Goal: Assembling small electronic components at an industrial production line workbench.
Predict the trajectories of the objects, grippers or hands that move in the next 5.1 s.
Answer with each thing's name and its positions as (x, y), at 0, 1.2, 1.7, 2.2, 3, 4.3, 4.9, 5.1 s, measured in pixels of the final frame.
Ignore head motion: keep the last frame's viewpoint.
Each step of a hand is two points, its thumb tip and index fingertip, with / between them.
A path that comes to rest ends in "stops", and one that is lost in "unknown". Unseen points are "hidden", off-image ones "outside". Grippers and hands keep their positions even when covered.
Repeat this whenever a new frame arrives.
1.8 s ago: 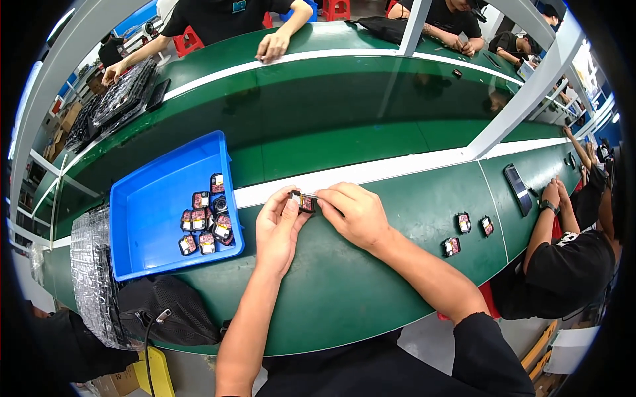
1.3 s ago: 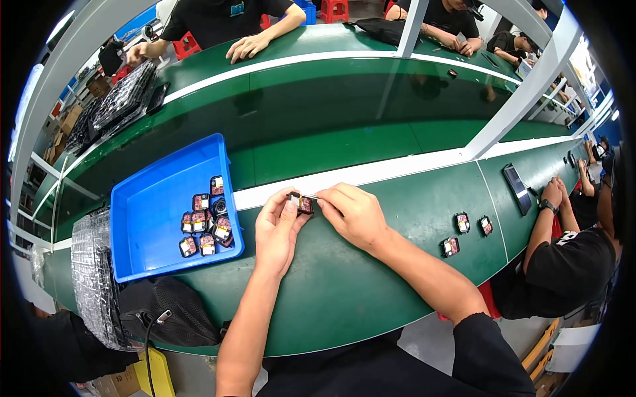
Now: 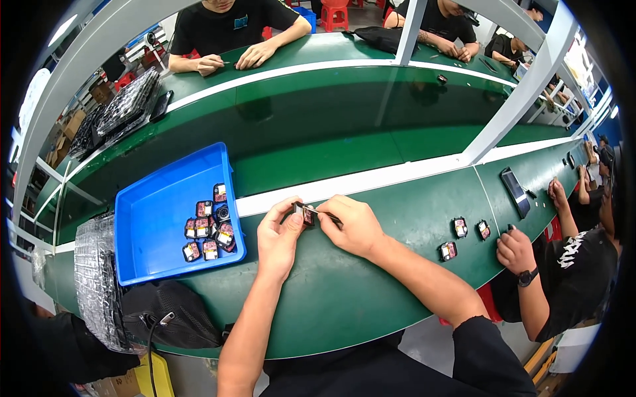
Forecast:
metal tweezers: (322, 213) (315, 214) (448, 249) (393, 245) (326, 209) (312, 210) stops
small black electronic module: (303, 213) (217, 209) hidden hidden hidden hidden hidden hidden
small black electronic module: (448, 251) (448, 251) (449, 251) (390, 244) (313, 212) (300, 210) stops
left hand: (298, 212)/(298, 198) (226, 203)/(217, 205) (238, 210)/(240, 198) (317, 224)/(320, 209) (320, 221)/(307, 196) (307, 216)/(297, 195) stops
right hand: (321, 218)/(320, 211) (324, 218)/(321, 209) (441, 253)/(453, 246) (386, 247)/(394, 232) (318, 218)/(327, 205) (320, 214)/(317, 207) stops

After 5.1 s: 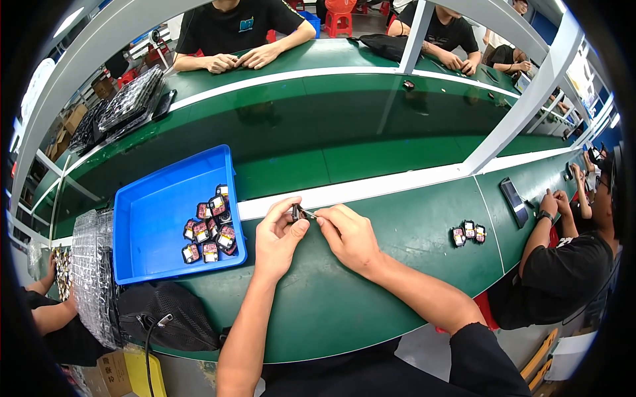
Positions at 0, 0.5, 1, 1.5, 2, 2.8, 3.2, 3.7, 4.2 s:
metal tweezers: (313, 215) (314, 216) (314, 215) (314, 216) (316, 217) (332, 215) (325, 217) (427, 225) (426, 253)
small black electronic module: (298, 213) (298, 214) (299, 215) (300, 215) (302, 216) (300, 225) (201, 212) hidden hidden
small black electronic module: (457, 236) (457, 236) (457, 236) (457, 236) (457, 236) (457, 236) (457, 236) (444, 236) (430, 235)
left hand: (308, 221)/(299, 199) (302, 216)/(299, 197) (299, 215)/(299, 198) (297, 213)/(299, 198) (303, 218)/(300, 201) (313, 233)/(293, 203) (208, 207)/(198, 196) (261, 226)/(269, 218) (316, 235)/(325, 231)
right hand: (322, 220)/(320, 214) (323, 220)/(321, 213) (322, 220)/(320, 214) (322, 220)/(320, 214) (323, 221)/(321, 215) (331, 217)/(331, 212) (327, 219)/(328, 214) (422, 235)/(433, 228) (418, 258)/(428, 243)

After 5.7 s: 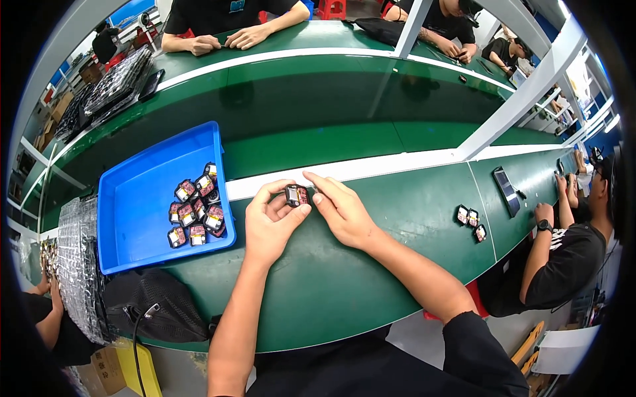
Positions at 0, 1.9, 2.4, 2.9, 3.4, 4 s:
right hand: (316, 196)/(308, 173) (313, 202)/(312, 192) stops

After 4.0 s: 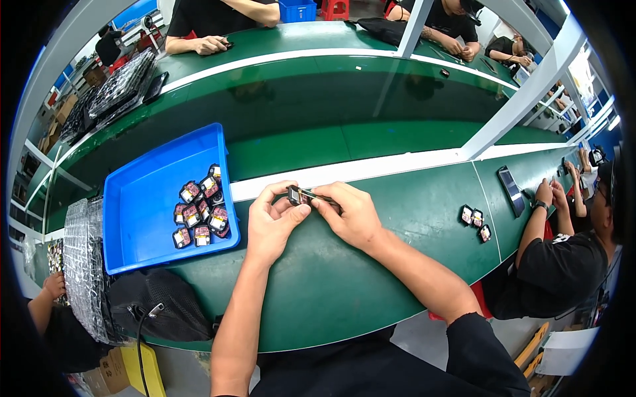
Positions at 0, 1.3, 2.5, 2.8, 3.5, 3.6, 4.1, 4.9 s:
metal tweezers: (319, 198) (314, 199) (320, 196) (357, 206) (424, 223) (405, 221) (330, 199) (314, 200)
small black electronic module: (297, 196) (299, 197) (198, 201) hidden hidden hidden hidden hidden
small black electronic module: (466, 214) (466, 214) (466, 214) (466, 214) (428, 216) (406, 217) (313, 200) (302, 197)
left hand: (308, 208)/(295, 184) (308, 208)/(295, 185) (207, 196)/(198, 197) (228, 196)/(229, 187) (312, 217)/(319, 210) (317, 216)/(321, 210) (311, 211)/(309, 186) (300, 205)/(299, 186)
right hand: (317, 201)/(317, 194) (317, 202)/(314, 196) (313, 199)/(314, 191) (356, 191)/(360, 181) (416, 230)/(428, 220) (397, 228)/(410, 220) (312, 217)/(329, 195) (321, 204)/(321, 201)

